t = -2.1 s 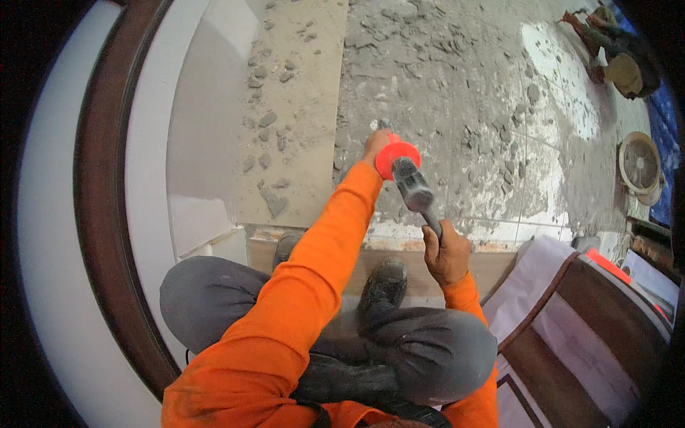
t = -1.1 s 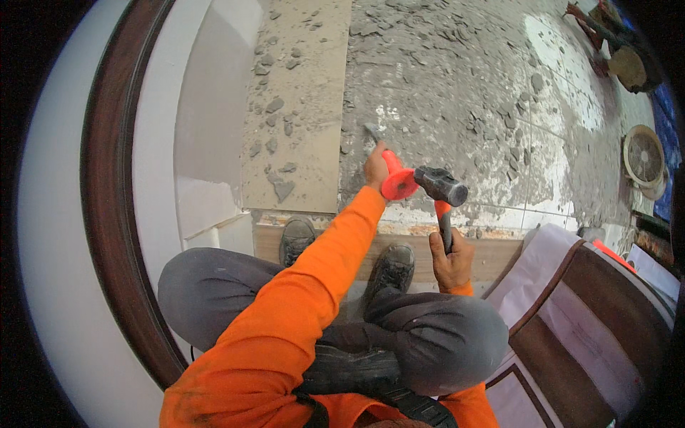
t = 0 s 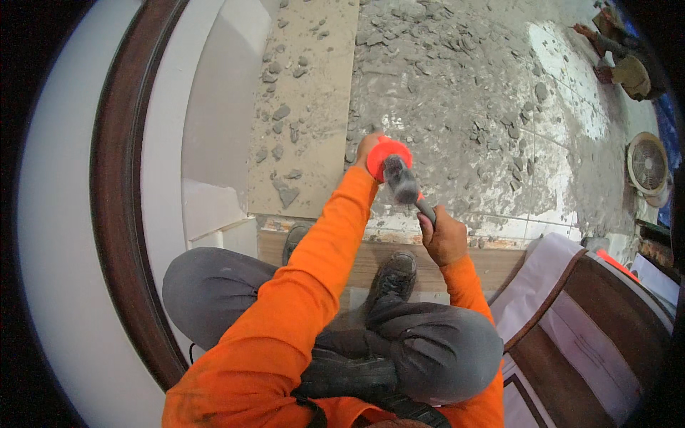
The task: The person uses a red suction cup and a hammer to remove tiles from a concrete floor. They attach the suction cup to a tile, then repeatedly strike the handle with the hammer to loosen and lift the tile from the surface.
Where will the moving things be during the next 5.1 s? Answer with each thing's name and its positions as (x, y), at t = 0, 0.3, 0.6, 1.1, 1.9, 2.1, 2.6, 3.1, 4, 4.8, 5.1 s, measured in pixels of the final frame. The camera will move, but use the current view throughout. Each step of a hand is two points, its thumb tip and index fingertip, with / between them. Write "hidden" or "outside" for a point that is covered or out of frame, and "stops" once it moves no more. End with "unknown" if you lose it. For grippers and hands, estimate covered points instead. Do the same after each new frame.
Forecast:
chisel with red hand guard: (385, 151) (380, 162) (383, 157) (371, 146) (372, 145) (376, 144) (378, 139) (379, 134) (373, 135) (374, 137) (380, 137)
small sledgehammer with orange and grey handle: (411, 193) (421, 205) (416, 202) (393, 222) (389, 191) (391, 190) (401, 195) (395, 177) (386, 180) (392, 201) (399, 201)
left hand: (379, 129)/(382, 138) (378, 139)/(383, 150) (376, 131)/(383, 144) (371, 124)/(373, 134) (375, 129)/(377, 139) (376, 124)/(378, 131) (381, 125)/(384, 133) (379, 120)/(383, 130) (371, 125)/(375, 135) (377, 117)/(375, 126) (381, 113)/(383, 124)
right hand: (416, 223)/(429, 222) (419, 231)/(427, 231) (417, 230)/(424, 230) (401, 230)/(417, 220) (403, 217)/(420, 215) (405, 216)/(422, 214) (408, 211)/(425, 211) (407, 206)/(425, 199) (397, 210)/(417, 207) (402, 210)/(422, 202) (404, 208)/(425, 204)

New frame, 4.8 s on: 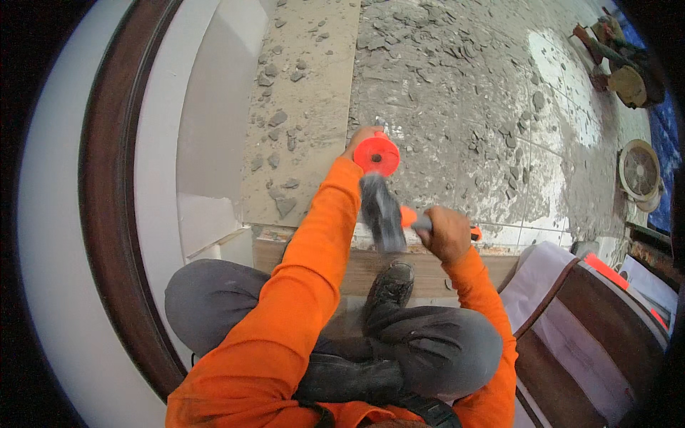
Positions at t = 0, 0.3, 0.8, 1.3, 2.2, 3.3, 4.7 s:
chisel with red hand guard: (378, 147) (384, 146) (396, 185) (386, 175) (394, 175) (407, 208) (402, 214)
small sledgehammer with orange and grey handle: (398, 216) (406, 217) (442, 213) (440, 234) (433, 236) (446, 261) (449, 271)
left hand: (381, 126)/(379, 136) (385, 122)/(387, 134) (394, 160)/(400, 175) (378, 151)/(387, 162) (388, 158)/(393, 163) (409, 198)/(408, 207) (397, 197)/(402, 208)
right hand: (408, 224)/(428, 218) (411, 224)/(431, 220) (442, 239)/(449, 244) (438, 266)/(445, 266) (425, 269)/(432, 272) (444, 283)/(439, 279) (446, 289)/(443, 284)

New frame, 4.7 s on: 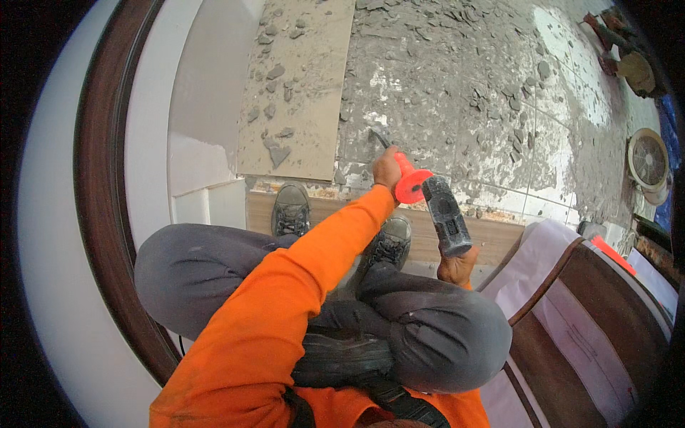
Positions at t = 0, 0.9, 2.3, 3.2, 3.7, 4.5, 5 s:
chisel with red hand guard: (401, 165) (395, 155) (391, 161) (396, 158) (386, 153) (398, 160) (397, 163)
small sledgehammer with orange and grey handle: (449, 223) (430, 208) (446, 205) (421, 215) (470, 255) (456, 211) (448, 206)
left hand: (396, 147)/(402, 158) (396, 143)/(394, 155) (387, 143)/(393, 159) (388, 139)/(396, 155) (384, 142)/(383, 152) (400, 145)/(401, 157) (392, 142)/(397, 156)
right hand: (446, 241)/(443, 238) (433, 229)/(432, 230) (446, 228)/(439, 222) (432, 231)/(434, 230) (437, 238)/(445, 234) (452, 232)/(449, 226) (443, 229)/(441, 218)

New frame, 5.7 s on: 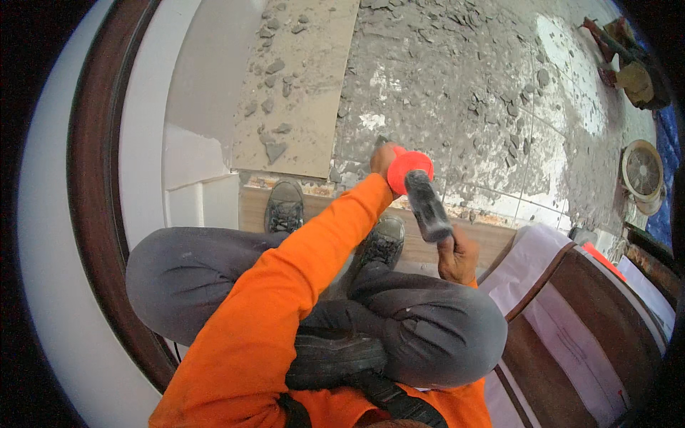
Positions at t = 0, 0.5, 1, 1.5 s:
chisel with red hand guard: (400, 162) (385, 161) (396, 172) (394, 158)
small sledgehammer with orange and grey handle: (432, 214) (440, 210) (445, 225) (427, 227)
left hand: (413, 156)/(407, 165) (378, 140)/(387, 153) (397, 151)/(400, 164) (399, 142)/(401, 150)
right hand: (437, 238)/(442, 237) (438, 234)/(437, 241) (444, 243)/(443, 243) (427, 228)/(442, 226)

